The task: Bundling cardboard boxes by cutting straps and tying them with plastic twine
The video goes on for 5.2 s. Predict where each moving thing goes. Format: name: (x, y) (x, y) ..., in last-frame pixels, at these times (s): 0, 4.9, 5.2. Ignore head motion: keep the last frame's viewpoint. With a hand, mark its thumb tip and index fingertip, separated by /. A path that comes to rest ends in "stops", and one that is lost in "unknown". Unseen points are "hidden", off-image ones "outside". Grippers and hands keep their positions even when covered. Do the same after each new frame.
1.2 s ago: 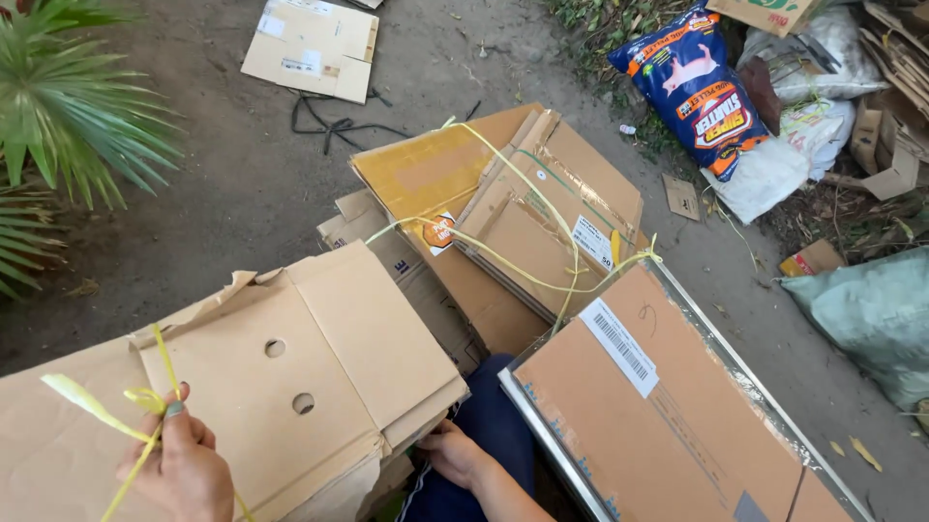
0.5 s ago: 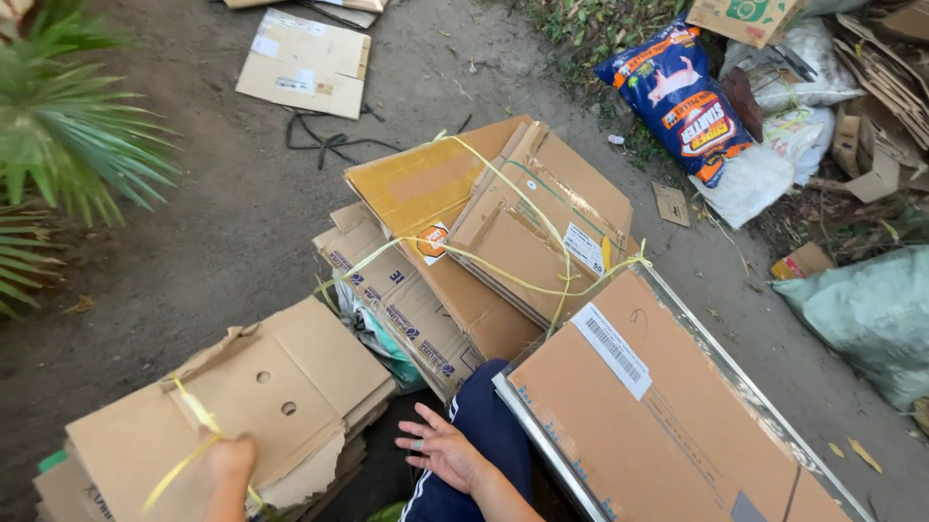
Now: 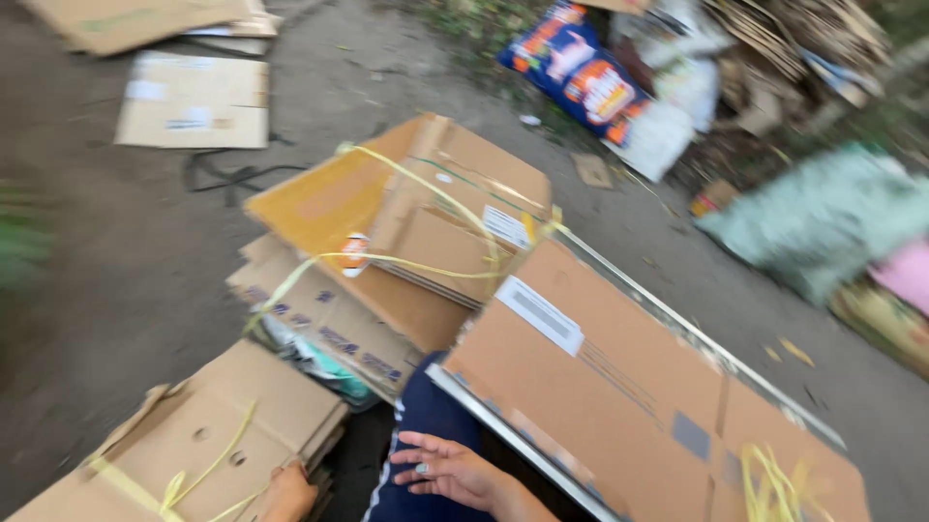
right hand: (426, 471)/(404, 440) outside outside

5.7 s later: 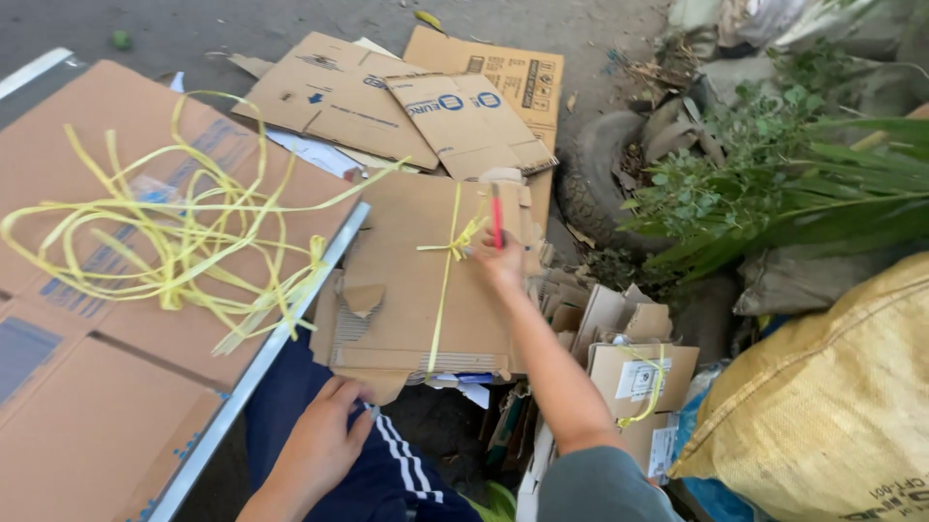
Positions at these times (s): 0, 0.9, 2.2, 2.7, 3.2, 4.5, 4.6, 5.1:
red utility knife: (496, 220) (438, 240) (498, 253) (507, 263) (520, 225) (454, 251) (463, 253) (451, 273)
knotted yellow twine strap: (454, 246) (461, 228) (473, 260) (471, 258) (468, 255) (461, 241) (465, 241) (471, 258)
left hand: (366, 421)/(372, 405) (432, 420)/(444, 370) (422, 421)/(435, 373) stops
right hand: (472, 252)/(488, 231) (452, 252)/(443, 241) (491, 275)/(487, 270) (487, 287)/(487, 285) (514, 246)/(507, 237) (464, 261)/(456, 247) (474, 265)/(465, 253) (464, 289)/(456, 267)

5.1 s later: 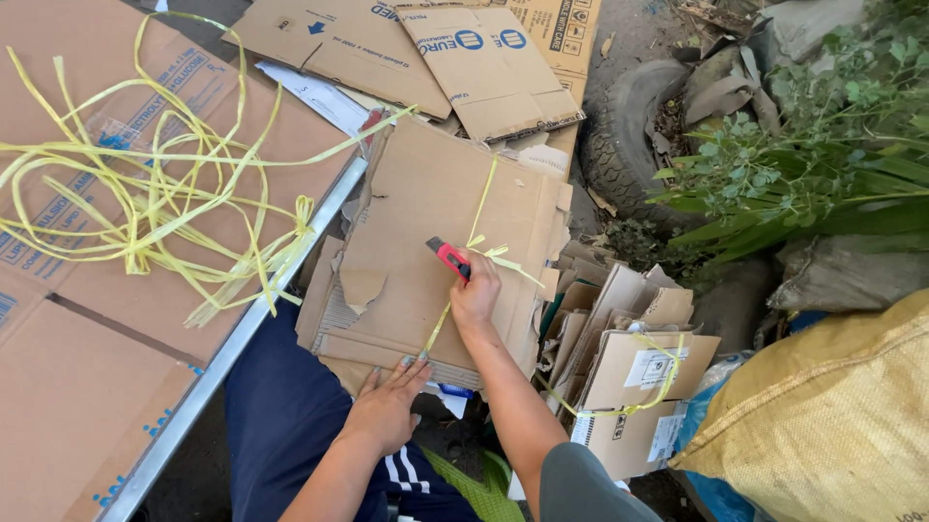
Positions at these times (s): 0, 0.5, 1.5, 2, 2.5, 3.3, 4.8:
red utility knife: (451, 258) (534, 236) (505, 218) (507, 245) (498, 250) (393, 312) (466, 254)
knotted yellow twine strap: (475, 246) (473, 239) (490, 232) (477, 238) (462, 232) (450, 244) (447, 229)
left hand: (407, 417)/(425, 367) (408, 413)/(427, 362) (408, 412)/(427, 360) (409, 410)/(427, 361) (410, 411)/(428, 359) (411, 412)/(426, 362) (452, 377)/(421, 329)
right hand: (465, 276)/(458, 252) (511, 246)/(512, 229) (527, 244)/(522, 227) (483, 270)/(482, 262) (468, 266)/(464, 256) (407, 319)/(396, 301) (448, 280)/(452, 258)

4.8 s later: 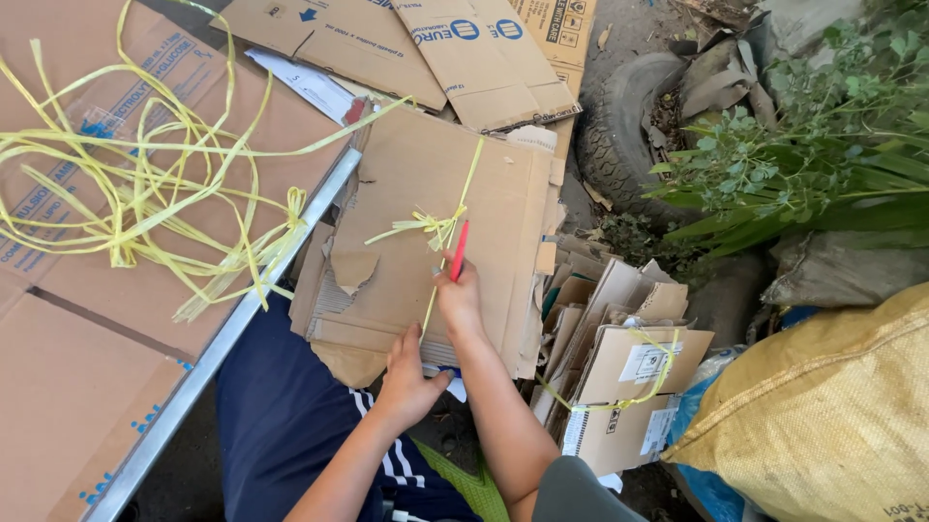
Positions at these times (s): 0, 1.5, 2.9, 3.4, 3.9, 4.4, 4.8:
red utility knife: (459, 251) (462, 244) (460, 253) (495, 254) (519, 257) (508, 251) (518, 254)
square stack of torn flattened cardboard: (431, 236) (431, 236) (431, 236) (431, 236) (435, 247) (440, 256) (445, 257)
knotted yellow twine strap: (440, 226) (437, 237) (432, 245) (444, 223) (450, 229) stops
left hand: (444, 376)/(413, 327) (427, 351)/(420, 335) (423, 348)/(416, 341) (393, 346)/(408, 356) (421, 453)/(439, 431) (392, 403)/(387, 348) (355, 337)/(304, 306)
right hand: (440, 278)/(444, 255) (474, 262)/(471, 254) (470, 271)/(469, 263) (485, 269)/(500, 255) (505, 267)/(509, 259) (502, 278)/(515, 264) (500, 282)/(520, 263)

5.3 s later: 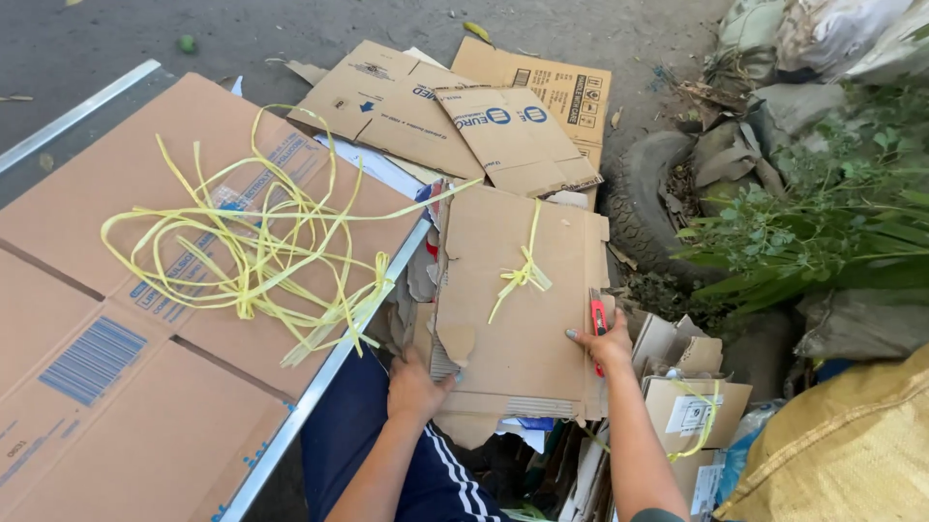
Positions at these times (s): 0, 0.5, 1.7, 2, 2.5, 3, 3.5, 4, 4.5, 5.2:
red utility knife: (598, 322) (601, 316) (397, 408) outside outside outside outside hidden outside outside
square stack of torn flattened cardboard: (520, 297) (518, 311) (526, 348) stops
long yellow twine strand: hidden hidden hidden hidden (375, 234) (329, 217) outside outside outside outside
left hand: (454, 378)/(407, 347) (463, 400)/(410, 357) outside outside outside outside outside unknown
right hand: (573, 331)/(617, 308) (581, 332)/(630, 303) (394, 398)/(378, 379) outside (344, 254)/(358, 219) (350, 228)/(345, 227) outside outside (276, 347)/(296, 353) outside

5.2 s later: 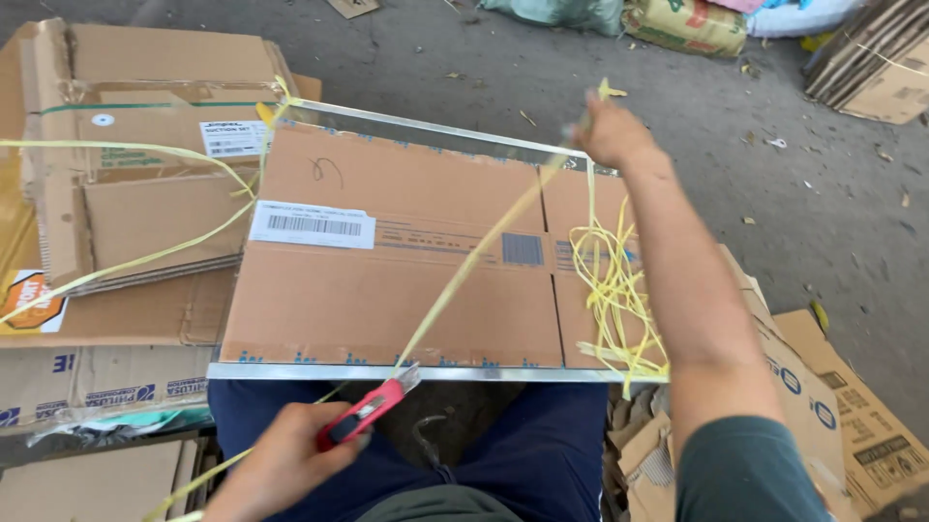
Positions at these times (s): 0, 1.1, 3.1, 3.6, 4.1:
red utility knife: (367, 410) (271, 281) outside (181, 84) (91, 105)
long yellow twine strand: (472, 261) (497, 382) (411, 221) (367, 265) (438, 207)
left hand: (355, 449)/(360, 447) (291, 301)/(290, 306) outside/(585, 59) unknown
right hand: (576, 132)/(591, 96) (517, 264)/(503, 254) (500, 163)/(527, 118) (751, 278)/(737, 295) (822, 293)/(813, 296)

